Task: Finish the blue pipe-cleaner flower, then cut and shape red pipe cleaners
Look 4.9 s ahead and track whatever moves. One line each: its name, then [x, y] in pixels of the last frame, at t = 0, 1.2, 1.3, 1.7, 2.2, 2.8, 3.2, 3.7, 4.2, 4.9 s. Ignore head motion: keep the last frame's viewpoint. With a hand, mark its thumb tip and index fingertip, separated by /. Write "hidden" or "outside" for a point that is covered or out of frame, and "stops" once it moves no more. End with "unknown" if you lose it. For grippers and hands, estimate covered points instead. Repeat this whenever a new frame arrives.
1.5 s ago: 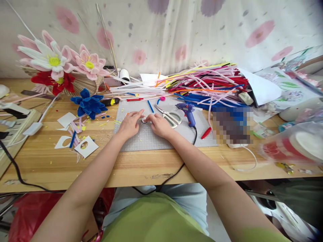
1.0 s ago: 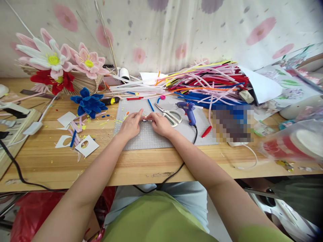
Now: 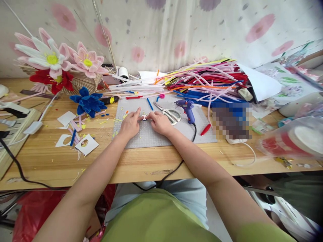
left hand: [136, 122]/[141, 106] [137, 122]/[144, 106] [138, 123]/[144, 106] [138, 123]/[142, 106] [143, 119]/[145, 107] [145, 115]/[141, 110] [147, 116]/[141, 110] [147, 117]/[141, 111] [145, 116]/[136, 111] [146, 117]/[135, 111]
right hand: [153, 121]/[147, 118] [153, 121]/[147, 118] [152, 120]/[147, 118] [152, 120]/[147, 117] [157, 118]/[150, 111] [148, 118]/[150, 110] [148, 116]/[151, 110] [148, 116]/[152, 110] [146, 118]/[149, 112] [145, 120]/[150, 114]

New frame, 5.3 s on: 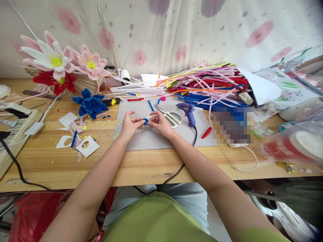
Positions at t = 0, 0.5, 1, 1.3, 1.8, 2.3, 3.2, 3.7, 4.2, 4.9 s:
left hand: [146, 121]/[135, 113] [143, 121]/[135, 113] [143, 121]/[133, 109] [143, 122]/[138, 110] [146, 125]/[142, 117] [146, 121]/[138, 114] [144, 121]/[137, 112] [142, 119]/[136, 112] [139, 121]/[135, 115] [144, 120]/[142, 121]
right hand: [146, 123]/[151, 116] [152, 123]/[153, 115] [153, 119]/[153, 116] [148, 122]/[150, 116] [147, 123]/[150, 117] [147, 124]/[149, 118] [149, 122]/[151, 116] [151, 121]/[152, 119] [153, 121]/[152, 119] [141, 120]/[144, 119]

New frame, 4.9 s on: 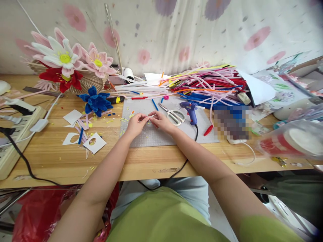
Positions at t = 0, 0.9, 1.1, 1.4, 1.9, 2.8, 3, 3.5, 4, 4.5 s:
left hand: [149, 117]/[148, 118] [116, 107]/[119, 111] [113, 104]/[116, 112] [128, 109]/[125, 110] [142, 115]/[139, 111] [144, 116]/[138, 110] [145, 117]/[141, 111] stops

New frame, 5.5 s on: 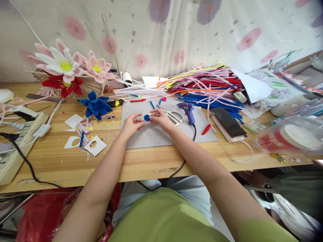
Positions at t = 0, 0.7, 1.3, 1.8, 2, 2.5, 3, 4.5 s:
small blue flower center with white backing: [147, 118] [141, 119] [129, 113] [148, 124] [150, 121] [151, 121] [153, 120] [168, 120]
blue pipe-cleaner flower: [95, 106] [95, 106] [95, 106] [95, 106] [95, 106] [95, 106] [95, 104] [140, 114]
left hand: [146, 122]/[142, 114] [143, 118]/[138, 113] [134, 113]/[130, 109] [145, 126]/[147, 113] [140, 124]/[140, 111] [98, 111]/[85, 104] [91, 105]/[78, 96] [160, 115]/[166, 120]
right hand: [149, 117]/[151, 113] [156, 119]/[152, 114] [155, 116]/[154, 112] [150, 119]/[149, 117] [152, 122]/[152, 114] [152, 122]/[152, 115] [154, 122]/[154, 115] [169, 121]/[165, 113]

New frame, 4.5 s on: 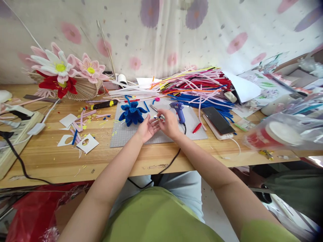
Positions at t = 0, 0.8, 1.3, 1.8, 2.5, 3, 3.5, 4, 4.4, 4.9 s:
small blue flower center with white backing: [158, 118] [152, 123] stops
blue hot glue gun: [179, 109] [178, 107] [176, 116] [185, 110] [184, 113] stops
white-handled scissors: [157, 110] [157, 110] [157, 110] [157, 110] [162, 117] [170, 121] [171, 127] stops
left hand: [151, 114]/[157, 118] [150, 121]/[152, 121] [151, 120]/[152, 120] [154, 123]/[153, 119] [153, 122]/[148, 118] [154, 124]/[149, 119] stops
right hand: [159, 120]/[155, 111] [173, 111]/[177, 111] [170, 119]/[172, 123] [178, 111]/[182, 113] [164, 119]/[167, 115] [170, 124]/[174, 119] [174, 129]/[180, 125] stops

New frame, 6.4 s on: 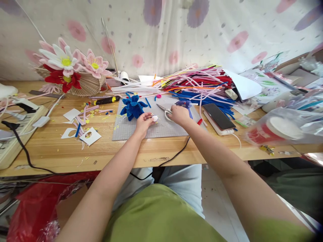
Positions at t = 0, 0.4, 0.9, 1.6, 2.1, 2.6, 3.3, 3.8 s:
blue hot glue gun: [185, 105] [186, 105] [186, 103] [175, 110] [174, 113] stops
right hand: [168, 114]/[171, 111] [183, 108]/[188, 113] [180, 105]/[183, 107] [171, 115]/[175, 118] stops

